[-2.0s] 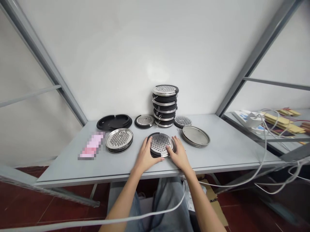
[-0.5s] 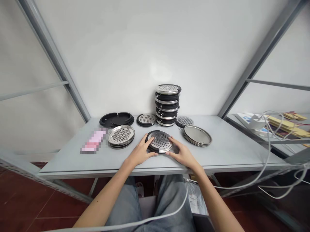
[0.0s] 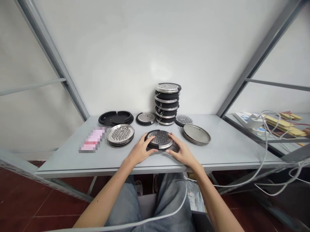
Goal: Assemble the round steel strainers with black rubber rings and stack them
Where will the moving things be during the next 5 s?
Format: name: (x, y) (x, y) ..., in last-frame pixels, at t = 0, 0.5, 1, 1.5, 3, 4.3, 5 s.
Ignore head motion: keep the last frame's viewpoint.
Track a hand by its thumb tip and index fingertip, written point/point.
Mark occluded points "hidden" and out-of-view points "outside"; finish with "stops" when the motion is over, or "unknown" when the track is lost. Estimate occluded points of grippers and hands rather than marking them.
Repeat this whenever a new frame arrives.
steel strainer with black rubber ring: (159, 140) (160, 140) (161, 140) (161, 143) (155, 134) (146, 115) (146, 115)
left hand: (157, 149)/(154, 136) (156, 151)/(155, 137) (150, 146)/(154, 137) (151, 149)/(155, 139) (148, 140)/(153, 136) (143, 116)/(145, 113) unknown
right hand: (167, 150)/(169, 134) (171, 146)/(169, 135) (167, 149)/(171, 134) (169, 151)/(166, 138) (172, 147)/(170, 136) (170, 146)/(167, 141) (170, 146)/(167, 141)

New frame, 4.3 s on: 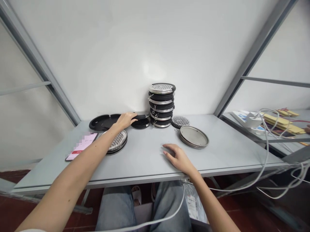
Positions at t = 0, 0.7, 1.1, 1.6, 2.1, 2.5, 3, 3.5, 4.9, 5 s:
plain round steel tray: (194, 135) (194, 135) (194, 135) (194, 135) (194, 135) (195, 136) (168, 133) (151, 143) (148, 145) (148, 145)
flat perforated steel disc: (180, 121) (180, 121) (180, 121) (180, 121) (180, 121) (180, 121) (180, 121) (179, 121) (156, 142) (155, 142)
right hand: (165, 152)/(163, 146) (165, 152)/(163, 146) (165, 152)/(163, 146) (165, 153)/(163, 147) (165, 153)/(163, 147) (184, 137)/(183, 137) (170, 144)/(165, 143) (180, 125)/(181, 120) (162, 153)/(159, 145) (161, 152)/(158, 145)

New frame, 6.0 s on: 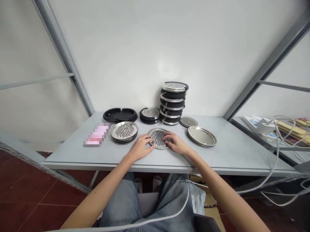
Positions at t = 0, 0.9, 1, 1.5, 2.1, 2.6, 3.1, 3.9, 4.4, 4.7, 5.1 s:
plain round steel tray: (158, 139) (158, 138) (158, 138) (159, 138) (159, 138) (159, 138) (159, 138) (160, 138) (162, 140) (163, 143) (164, 144)
flat perforated steel disc: (159, 138) (158, 138) (159, 138) (158, 136) (159, 137) (159, 137) (159, 138) (161, 137) (163, 139) (164, 142) (164, 143)
left hand: (154, 146)/(155, 141) (154, 145)/(154, 140) (154, 145)/(154, 140) (154, 144)/(153, 134) (153, 144)/(154, 141) (153, 145)/(155, 142) (153, 146)/(155, 142) (153, 143)/(154, 141) (161, 142)/(159, 131) (161, 145)/(159, 132) (161, 146)/(160, 135)
right hand: (166, 141)/(162, 140) (165, 139)/(164, 140) (165, 139)/(164, 140) (165, 136)/(164, 137) (166, 137)/(165, 138) (166, 137)/(165, 138) (166, 138)/(165, 140) (167, 141)/(164, 134) stops

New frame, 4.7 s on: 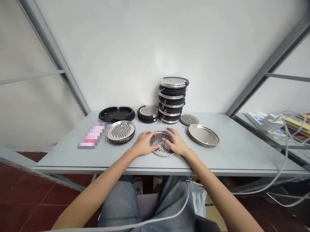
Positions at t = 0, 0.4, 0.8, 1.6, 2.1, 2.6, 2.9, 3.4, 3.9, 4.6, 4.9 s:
plain round steel tray: (162, 144) (163, 145) (163, 145) (162, 143) (160, 139) (160, 138) (160, 138) (159, 138) (159, 138) (160, 138) (160, 135)
flat perforated steel disc: (162, 143) (163, 144) (163, 145) (161, 143) (160, 138) (160, 138) (159, 137) (159, 137) (159, 137) (160, 137) (160, 135)
left hand: (159, 146)/(157, 132) (159, 146)/(158, 135) (160, 148)/(159, 135) (161, 149)/(160, 135) (162, 149)/(160, 133) (161, 148)/(160, 130) (161, 148)/(159, 130) (161, 148)/(157, 127) stops
right hand: (164, 139)/(164, 133) (163, 140)/(163, 134) (163, 142)/(163, 135) (163, 139)/(163, 134) (160, 135)/(160, 129) (159, 134)/(158, 129) (158, 134)/(159, 129) (159, 133)/(158, 129) (158, 133)/(158, 130) (161, 129)/(159, 128) (167, 124)/(163, 123)

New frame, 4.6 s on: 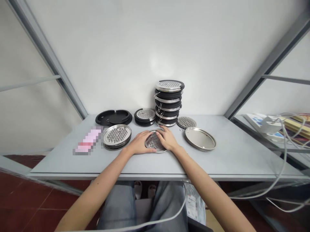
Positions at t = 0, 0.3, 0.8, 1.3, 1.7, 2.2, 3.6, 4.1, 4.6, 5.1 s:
perforated steel lid with rim: (117, 135) (117, 135) (117, 135) (117, 135) (117, 135) (117, 135) (117, 134) (117, 133) (153, 133) (157, 126)
left hand: (155, 152)/(154, 132) (153, 147)/(152, 131) (154, 150)/(152, 131) (154, 151)/(152, 133) (154, 152)/(151, 130) (153, 153)/(152, 131) (131, 133)/(121, 120) (128, 140)/(118, 122) (155, 154)/(156, 122) (145, 129)/(146, 121)
right hand: (157, 133)/(155, 131) (163, 128)/(159, 127) (165, 126)/(160, 126) (164, 127)/(160, 130) (166, 126)/(162, 130) (162, 131)/(160, 131) (164, 143)/(163, 138) (164, 143)/(163, 138) (164, 134)/(158, 135) (171, 129)/(166, 125)

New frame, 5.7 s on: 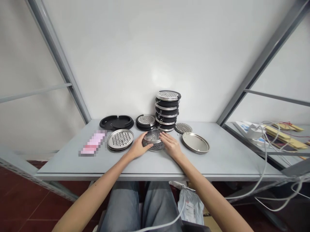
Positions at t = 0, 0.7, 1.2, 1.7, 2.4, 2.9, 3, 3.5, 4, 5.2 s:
left hand: (152, 144)/(148, 132) (153, 149)/(149, 134) (152, 149)/(149, 136) (153, 150)/(148, 138) (147, 141)/(148, 138) (147, 142)/(149, 138) (147, 142)/(148, 138) (150, 145)/(148, 133) (146, 142)/(149, 136) (129, 130)/(129, 128)
right hand: (164, 141)/(157, 137) (164, 140)/(164, 134) (161, 146)/(162, 136) (161, 143)/(162, 136) (165, 142)/(164, 134) (164, 142)/(165, 134) (163, 142)/(164, 135) (168, 141)/(164, 137) (164, 142)/(164, 135) (167, 141)/(165, 136)

